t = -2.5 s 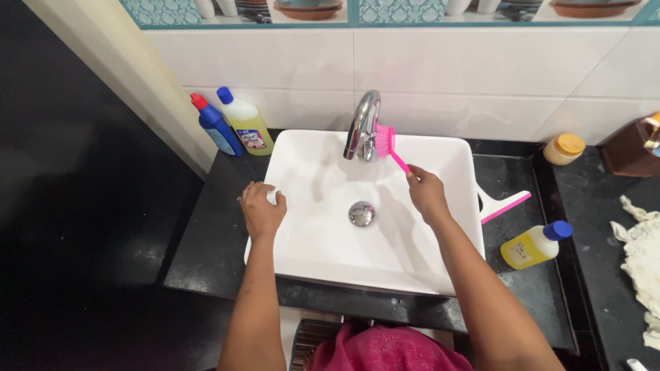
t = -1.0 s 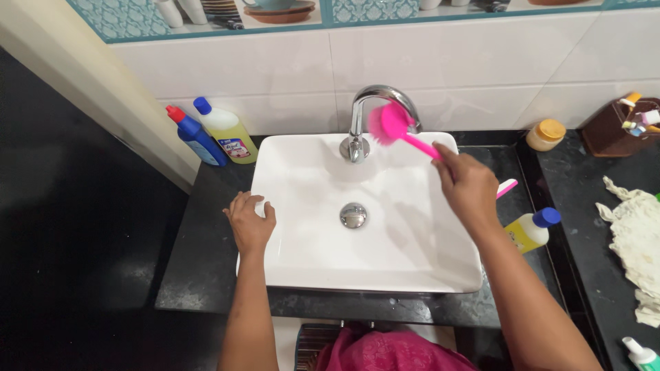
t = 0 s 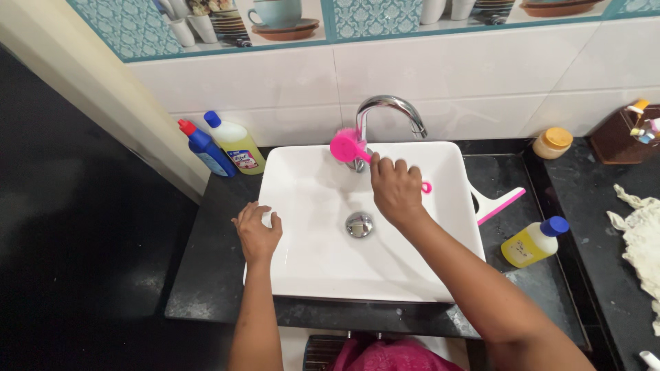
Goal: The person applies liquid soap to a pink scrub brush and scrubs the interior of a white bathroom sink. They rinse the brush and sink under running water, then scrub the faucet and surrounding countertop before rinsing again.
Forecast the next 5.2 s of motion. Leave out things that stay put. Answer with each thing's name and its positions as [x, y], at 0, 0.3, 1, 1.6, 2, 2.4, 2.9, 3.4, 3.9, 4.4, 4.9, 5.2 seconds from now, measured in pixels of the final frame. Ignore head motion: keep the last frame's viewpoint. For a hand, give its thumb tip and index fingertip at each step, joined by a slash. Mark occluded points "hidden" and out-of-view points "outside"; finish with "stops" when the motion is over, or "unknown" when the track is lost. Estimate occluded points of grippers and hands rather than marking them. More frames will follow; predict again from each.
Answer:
pink scrub brush: [366, 158] [410, 127] [419, 192] [367, 158] [391, 148] [395, 147] [328, 179] [286, 177] [271, 186] [308, 181] [318, 172] [315, 193]
left hand: [273, 216]/[269, 211] [273, 217]/[269, 212] [334, 231]/[327, 217] [373, 187]/[368, 170] [372, 176]/[384, 150] [375, 173]/[380, 150] [324, 193]/[320, 187] [285, 190]/[281, 180] [273, 196]/[267, 184] [299, 202]/[297, 182] [310, 186]/[312, 167] [300, 209]/[303, 188]
right hand: [387, 174]/[377, 150] [435, 149]/[423, 128] [435, 231]/[437, 200] [440, 215]/[463, 174] [452, 201]/[479, 174] [466, 198]/[480, 174] [465, 199]/[477, 173] [466, 201]/[477, 172] [463, 196]/[478, 171] stops

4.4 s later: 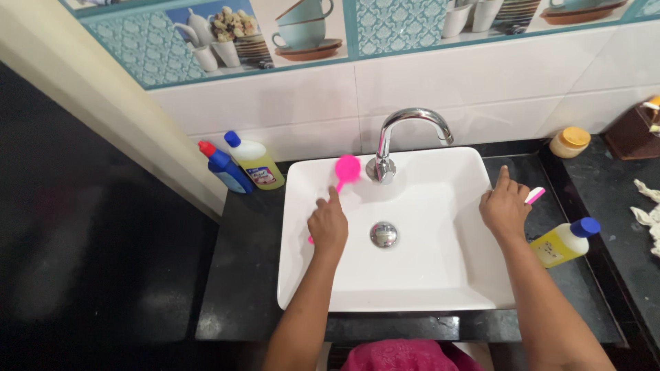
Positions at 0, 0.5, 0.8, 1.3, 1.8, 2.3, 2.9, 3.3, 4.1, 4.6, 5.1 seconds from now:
pink scrub brush: [337, 189] [348, 179] [345, 200] [346, 207] [382, 161] [376, 176] [346, 194] [342, 170] [402, 199] [356, 210] [345, 165]
left hand: [330, 209]/[327, 190] [340, 193]/[341, 174] [332, 217]/[333, 196] [342, 219]/[341, 203] [368, 163]/[379, 152] [364, 192]/[369, 173] [336, 209]/[340, 189] [332, 177]/[336, 166] [396, 207]/[408, 208] [350, 215]/[349, 211] [333, 167]/[342, 161]

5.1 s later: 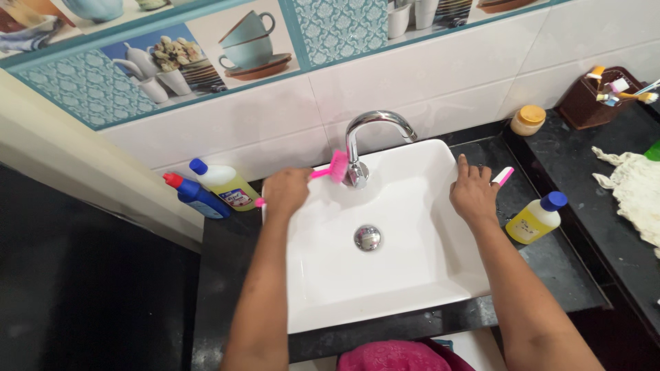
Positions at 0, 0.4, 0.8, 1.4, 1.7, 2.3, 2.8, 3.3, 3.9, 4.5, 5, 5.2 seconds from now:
pink scrub brush: [313, 175] [344, 161] [325, 207] [316, 235] [316, 225] [304, 245] [337, 241] [420, 194] [440, 202] [311, 302] [263, 257] [254, 286]
left hand: [302, 180]/[310, 172] [335, 168]/[334, 162] [321, 227]/[325, 199] [311, 252]/[315, 227] [321, 230]/[318, 232] [306, 257]/[304, 249] [337, 250]/[334, 242] [419, 209]/[419, 191] [437, 217]/[438, 194] [320, 298]/[318, 299] [262, 271]/[261, 254] [245, 300]/[252, 283]
right hand: [458, 182]/[464, 155] [457, 183]/[464, 157] [462, 182]/[472, 154] [459, 180]/[469, 152] [461, 181]/[469, 153] [460, 179]/[466, 153] [457, 180]/[465, 151] [480, 180]/[483, 153] [495, 171]/[501, 151] [455, 209]/[450, 194] [329, 286]/[326, 274] [317, 294]/[319, 280]

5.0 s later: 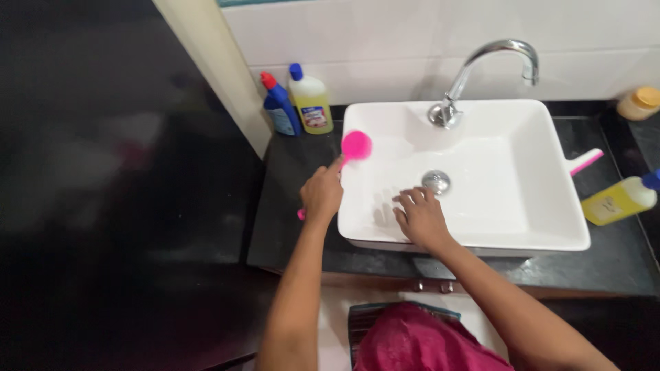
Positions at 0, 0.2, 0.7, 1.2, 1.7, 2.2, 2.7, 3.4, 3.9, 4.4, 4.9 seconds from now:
pink scrub brush: [340, 165] [316, 191] [334, 134] [326, 149] [324, 201] [350, 267] [494, 282] [498, 291] [527, 302] [610, 350] [549, 260]
small yellow liquid bottle with blue cap: [622, 199] [622, 199] [622, 199] [622, 199] [622, 199] [622, 199] [622, 199] [622, 199] [622, 199] [630, 227] outside
left hand: [335, 176]/[339, 161] [305, 200]/[315, 189] [328, 144]/[335, 134] [322, 158]/[329, 143] [318, 209]/[326, 197] [360, 271]/[342, 255] [491, 286]/[488, 278] [488, 290]/[493, 285] [510, 291]/[525, 295] [621, 364]/[604, 320] [575, 269]/[550, 256]
right hand: [397, 210]/[397, 199] [384, 212]/[388, 202] [380, 209]/[383, 188] [378, 207]/[381, 187] [387, 208]/[387, 187] [442, 215]/[433, 205] [586, 256]/[585, 241] [584, 261]/[585, 251] [590, 261]/[587, 256] [626, 242]/outside outside

